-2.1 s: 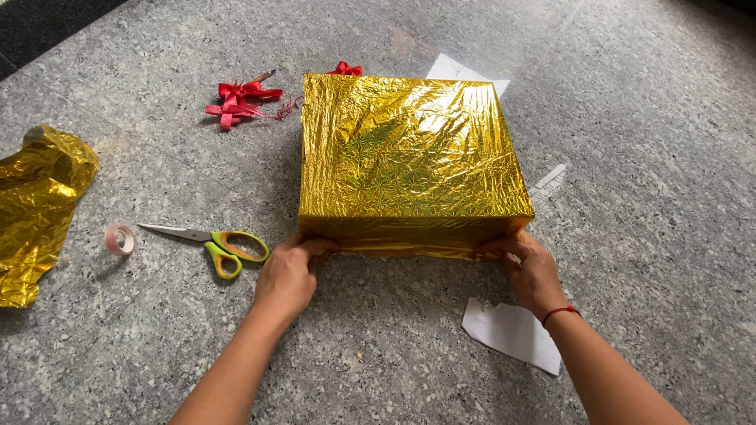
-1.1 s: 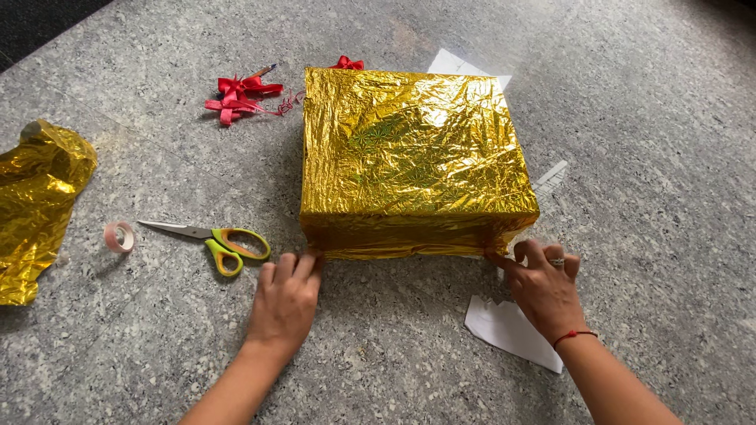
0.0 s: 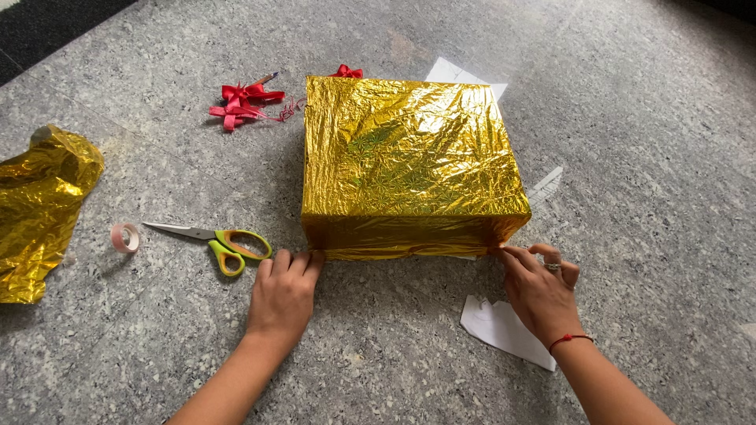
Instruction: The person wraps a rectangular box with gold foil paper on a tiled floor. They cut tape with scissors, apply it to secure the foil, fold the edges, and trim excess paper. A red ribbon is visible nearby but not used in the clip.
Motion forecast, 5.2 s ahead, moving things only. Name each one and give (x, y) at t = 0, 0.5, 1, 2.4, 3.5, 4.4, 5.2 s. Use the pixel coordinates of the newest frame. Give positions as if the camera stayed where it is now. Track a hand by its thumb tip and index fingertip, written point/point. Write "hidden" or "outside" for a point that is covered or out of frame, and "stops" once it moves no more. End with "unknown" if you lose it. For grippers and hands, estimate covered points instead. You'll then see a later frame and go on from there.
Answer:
green-handled scissors: (217, 240) (217, 240) (217, 240) (227, 282) (393, 345) (502, 325) (565, 212)
left hand: (301, 277)/(316, 252) (293, 290)/(296, 258) (226, 260)/(241, 237) (203, 266)/(220, 253) (368, 320)/(370, 300) (391, 313)/(382, 299) (304, 216)/(274, 197)
right hand: (511, 275)/(502, 252) (515, 287)/(513, 262) (512, 295)/(511, 272) (502, 307)/(501, 280) (436, 340)/(430, 314) (524, 345)/(518, 313) (550, 244)/(543, 229)

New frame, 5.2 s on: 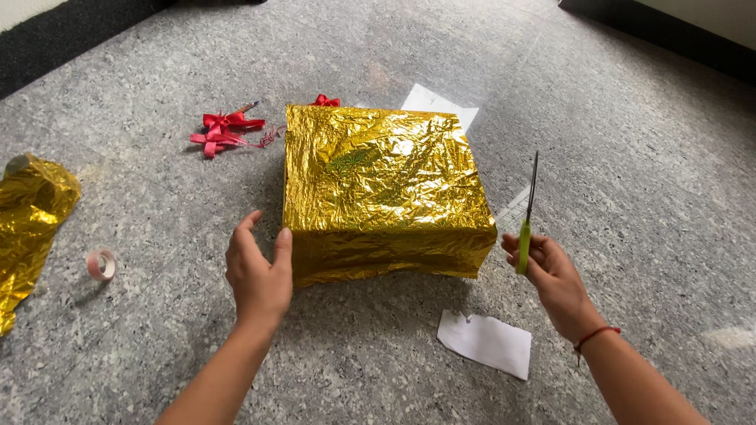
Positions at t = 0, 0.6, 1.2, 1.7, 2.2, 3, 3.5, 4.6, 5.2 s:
green-handled scissors: (527, 222) (513, 191) (512, 205) (509, 228) (495, 250) (458, 266) (434, 259) (412, 280) (379, 289)
box covered in gold foil: (383, 189) (383, 188) (385, 191) (386, 196) (386, 202) (384, 205) (386, 201) (375, 196) (379, 201)
left hand: (286, 232)/(256, 214) (293, 205)/(287, 198) (288, 186)/(293, 193) (292, 185)/(292, 180) (295, 165)/(299, 157) (307, 140)/(316, 134) (316, 127)/(322, 119) (267, 184)/(255, 176) (298, 268)/(301, 269)
right hand: (517, 253)/(511, 240) (503, 222)/(496, 217) (503, 236)/(493, 230) (502, 260)/(491, 253) (486, 286)/(475, 276) (448, 302)/(439, 290) (425, 293)/(415, 283) (404, 318)/(396, 303) (375, 326)/(370, 310)

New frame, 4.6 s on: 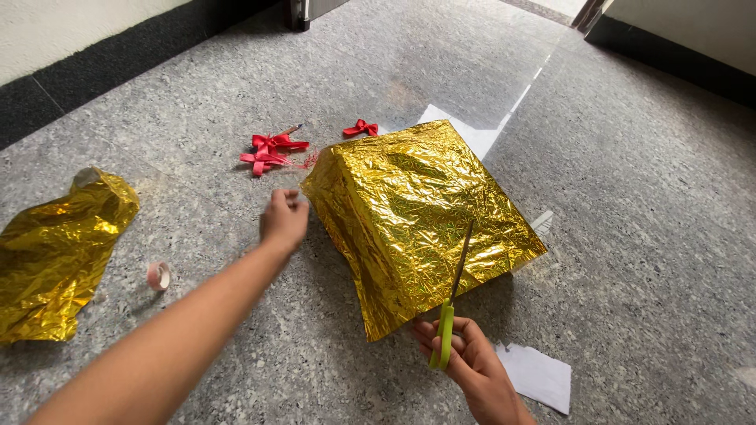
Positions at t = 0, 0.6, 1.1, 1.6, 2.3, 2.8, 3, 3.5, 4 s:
green-handled scissors: (450, 302) (418, 311) (403, 324) (388, 371) (386, 403) (381, 416) (384, 414) outside outside
box covered in gold foil: (416, 218) (421, 223) (413, 228) (407, 235) (403, 230) stops
left hand: (305, 201)/(293, 192) (333, 284)/(334, 285) (332, 304)/(342, 311) (337, 339)/(333, 334) (335, 337)/(316, 335) stops
right hand: (443, 341)/(433, 324) (415, 347)/(408, 331) (402, 362)/(393, 343) (395, 411)/(389, 405) outside outside outside outside outside

